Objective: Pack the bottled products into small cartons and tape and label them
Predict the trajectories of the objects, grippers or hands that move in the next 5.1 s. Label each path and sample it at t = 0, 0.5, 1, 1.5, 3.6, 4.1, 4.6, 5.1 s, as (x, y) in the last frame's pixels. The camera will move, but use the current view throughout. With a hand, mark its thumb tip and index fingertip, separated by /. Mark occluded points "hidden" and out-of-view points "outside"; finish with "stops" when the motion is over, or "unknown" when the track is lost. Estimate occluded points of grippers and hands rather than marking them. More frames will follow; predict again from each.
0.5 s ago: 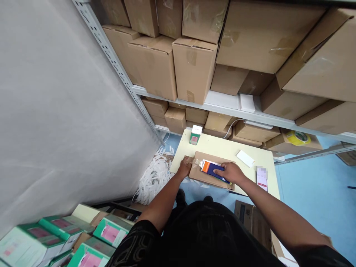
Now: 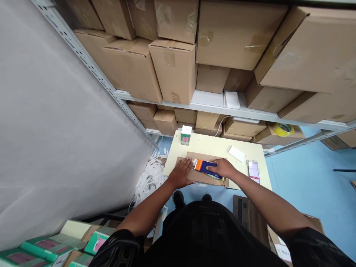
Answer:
brown cardboard carton with white labels: (204, 171) (205, 169) (207, 169) (208, 170) (207, 173) (213, 167) (211, 163) (212, 161)
orange and blue tape dispenser: (209, 168) (244, 175) (246, 178) (237, 187) (240, 166) stops
left hand: (196, 184)/(194, 163) (194, 183)/(193, 162) (196, 183)/(195, 162) (197, 183)/(195, 162) (186, 159)/(188, 163) (184, 158)/(190, 157) (192, 161)/(191, 160) (190, 157)/(189, 158)
right hand: (207, 167)/(213, 171) (243, 174)/(251, 179) (246, 177)/(253, 182) (234, 177)/(239, 184) (229, 163)/(224, 167) (245, 170)/(237, 165) (237, 170)/(232, 166) (235, 165)/(234, 165)

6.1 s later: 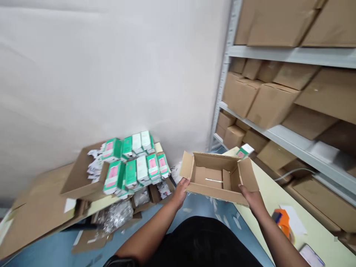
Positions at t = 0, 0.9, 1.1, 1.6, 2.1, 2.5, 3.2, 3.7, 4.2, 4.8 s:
brown cardboard carton with white labels: (216, 177) (153, 164) (150, 162) (144, 154) (130, 164) (130, 165) (120, 161) (119, 165) (101, 162) (150, 164)
crumpled white paper wad: hidden hidden hidden hidden hidden (109, 159) (57, 147) (62, 157) (223, 179) (223, 179)
left hand: (190, 177)/(193, 179) (65, 190)/(72, 188) (73, 181)/(75, 180) (92, 167)/(89, 163) (100, 156)/(94, 153) (106, 161)/(105, 158) (60, 146)/(64, 142) (63, 164)/(69, 149) (51, 152)/(56, 141) (102, 155)/(116, 151)
right hand: (239, 184)/(241, 182) (157, 166)/(164, 163) (155, 159)/(159, 157) (147, 147)/(151, 147) (124, 163)/(130, 160) (125, 161)/(131, 160) (121, 155)/(127, 155) (118, 158)/(125, 159) (120, 160)/(128, 161) (166, 175)/(175, 174)

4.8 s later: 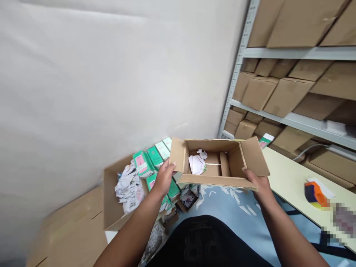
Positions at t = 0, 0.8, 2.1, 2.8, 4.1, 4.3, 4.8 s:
brown cardboard carton with white labels: (215, 162) (273, 166) (280, 158) (280, 158) (278, 157) (280, 159) (274, 164)
small green and white product box: (265, 141) (265, 141) (263, 136) (260, 136) (271, 164) (270, 168) (270, 168)
left hand: (177, 162)/(180, 157) (255, 153)/(253, 154) (272, 130)/(266, 128) (267, 128)/(263, 124) (269, 147)/(268, 146) (265, 146)/(265, 143) (258, 152)/(252, 147)
right hand: (243, 168)/(245, 166) (301, 182)/(300, 181) unknown

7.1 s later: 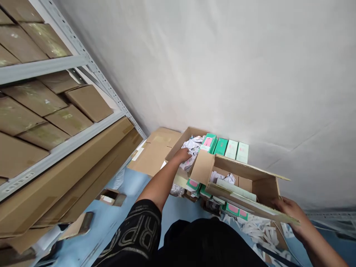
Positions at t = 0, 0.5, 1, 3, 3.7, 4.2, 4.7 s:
brown cardboard carton with white labels: (242, 187) hidden hidden outside outside outside outside
crumpled white paper wad: hidden (192, 145) (201, 142) outside stops
left hand: (191, 157)/(189, 154) (196, 150)/(195, 146) (190, 136)/(194, 132) outside outside outside outside

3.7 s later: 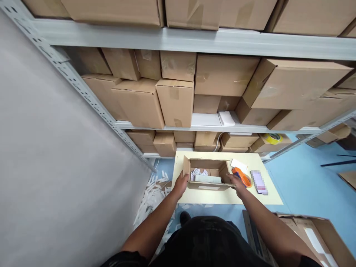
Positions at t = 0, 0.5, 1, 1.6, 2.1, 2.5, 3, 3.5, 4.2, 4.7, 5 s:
orange and blue tape dispenser: (242, 177) (242, 177) (242, 177) (242, 177) (242, 177) (239, 175) (243, 178) (216, 167) (206, 168) (205, 167) (209, 169)
left hand: (189, 173)/(188, 168) (197, 183)/(195, 169) (203, 171)/(200, 158) (192, 159)/(190, 163) (196, 170)/(200, 167) (204, 176)/(207, 171) (204, 176)/(206, 171) (203, 176)/(206, 173) (197, 164)/(198, 169) (192, 166)/(193, 170) (184, 170)/(186, 173)
right hand: (227, 174)/(227, 176) (234, 175)/(235, 169) (229, 175)/(227, 167) (227, 178)/(226, 169) (222, 174)/(226, 169) (238, 176)/(240, 177) (249, 180)/(248, 183) (221, 161)/(227, 169) (209, 162)/(215, 169) (207, 162)/(214, 168) (210, 165)/(216, 169)

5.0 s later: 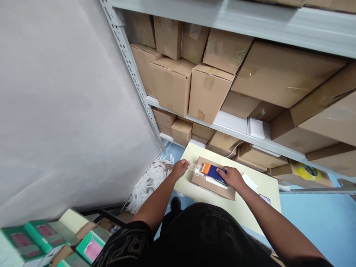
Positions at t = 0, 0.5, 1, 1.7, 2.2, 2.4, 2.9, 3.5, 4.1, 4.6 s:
brown cardboard carton with white labels: (214, 181) (213, 180) (218, 180) (218, 177) (218, 177) (219, 176) (217, 177) (214, 178) (219, 173) (220, 173)
orange and blue tape dispenser: (214, 173) (213, 172) (214, 172) (265, 192) (247, 191) (246, 193) (246, 197) (249, 201) (249, 201) (244, 198)
left hand: (189, 162)/(190, 166) (194, 167)/(194, 165) (204, 183)/(203, 164) (203, 182)/(203, 164) (203, 181)/(204, 164) (203, 181)/(204, 164) (196, 177)/(195, 165) (195, 184)/(196, 179) (198, 173)/(201, 167) (198, 177)/(200, 172)
right hand: (217, 169)/(222, 176) (215, 168)/(219, 174) (215, 167)/(219, 172) (264, 185)/(271, 196) (243, 182)/(248, 189) unknown

